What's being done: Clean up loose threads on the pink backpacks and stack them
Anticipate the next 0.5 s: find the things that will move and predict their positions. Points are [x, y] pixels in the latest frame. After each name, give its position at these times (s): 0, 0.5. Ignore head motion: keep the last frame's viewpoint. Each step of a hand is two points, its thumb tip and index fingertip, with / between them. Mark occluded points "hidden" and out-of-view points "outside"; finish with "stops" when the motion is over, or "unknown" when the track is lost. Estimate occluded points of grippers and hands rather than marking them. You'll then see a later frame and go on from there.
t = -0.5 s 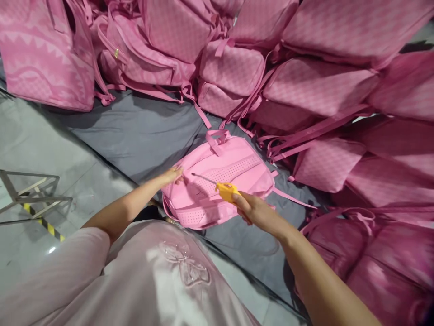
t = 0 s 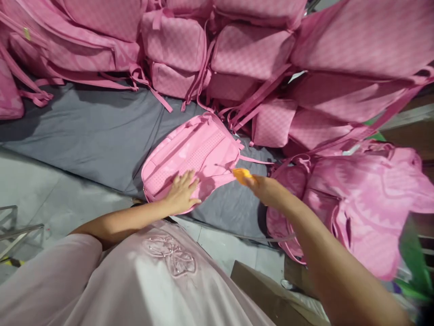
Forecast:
yellow air blow gun: [243, 177] [246, 217]
left hand: [197, 197]/[197, 176] [181, 178]/[185, 180]
right hand: [243, 174]/[246, 181] [255, 214]/[252, 225]

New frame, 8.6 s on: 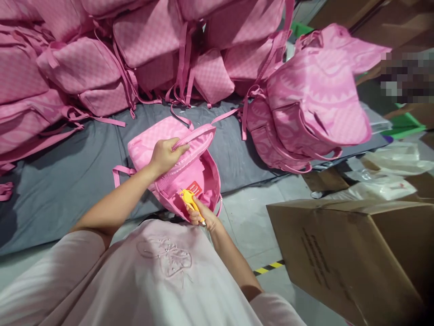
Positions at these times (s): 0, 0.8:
pink patterned backpack: [176, 168] [183, 159]
left hand: [189, 144]/[175, 154] [207, 161]/[188, 163]

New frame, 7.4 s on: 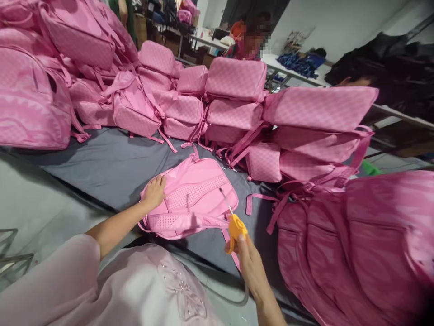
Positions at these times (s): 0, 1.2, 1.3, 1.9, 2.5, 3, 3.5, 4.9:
pink patterned backpack: [190, 197] [192, 197] [194, 196] [195, 197] [195, 195] [197, 194] [200, 196] [204, 197]
yellow air blow gun: hidden [226, 197] [212, 214] [247, 254] [251, 246] [197, 276] [176, 245] [179, 285]
left hand: [167, 194]/[166, 177] [181, 206]/[183, 192] [182, 205]/[184, 192] [194, 219]/[195, 215] [194, 227]/[199, 214] [162, 181]/[162, 183] [173, 186]/[176, 193] [173, 179]/[184, 190]

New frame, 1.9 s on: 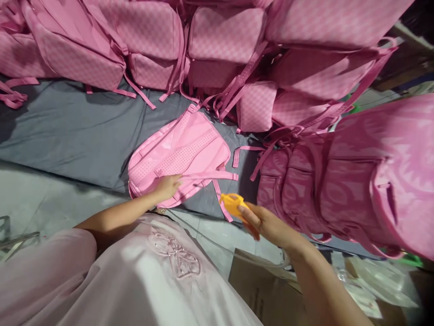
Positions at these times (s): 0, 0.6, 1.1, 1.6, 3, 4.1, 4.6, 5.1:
pink patterned backpack: [180, 158] [180, 157] [181, 155] [185, 157] [189, 157] [206, 160] [181, 156] [188, 162]
yellow air blow gun: [233, 205] [237, 196] [188, 228] [166, 207] [174, 237] [170, 229] [166, 236] [176, 246]
left hand: [181, 180]/[183, 176] [182, 188]/[187, 175] [139, 147]/[139, 150] [153, 151]/[158, 158] [151, 142]/[166, 154] [190, 187]/[198, 157] [147, 203]/[166, 192] [184, 150]/[173, 154]
right hand: [240, 199]/[240, 211] [238, 198]/[236, 201] [188, 234]/[187, 239] [162, 210]/[163, 212] [168, 243]/[169, 244] [161, 233]/[163, 229] [163, 241]/[159, 238] [168, 249]/[170, 239]

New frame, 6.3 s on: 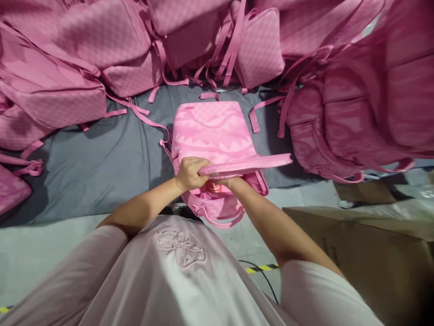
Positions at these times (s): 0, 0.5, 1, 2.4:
pink patterned backpack: [214, 158] [212, 164] [200, 155] [226, 156]
left hand: [217, 172]/[210, 175] [213, 160]/[202, 175] [197, 147]/[190, 161] [212, 156]/[199, 169]

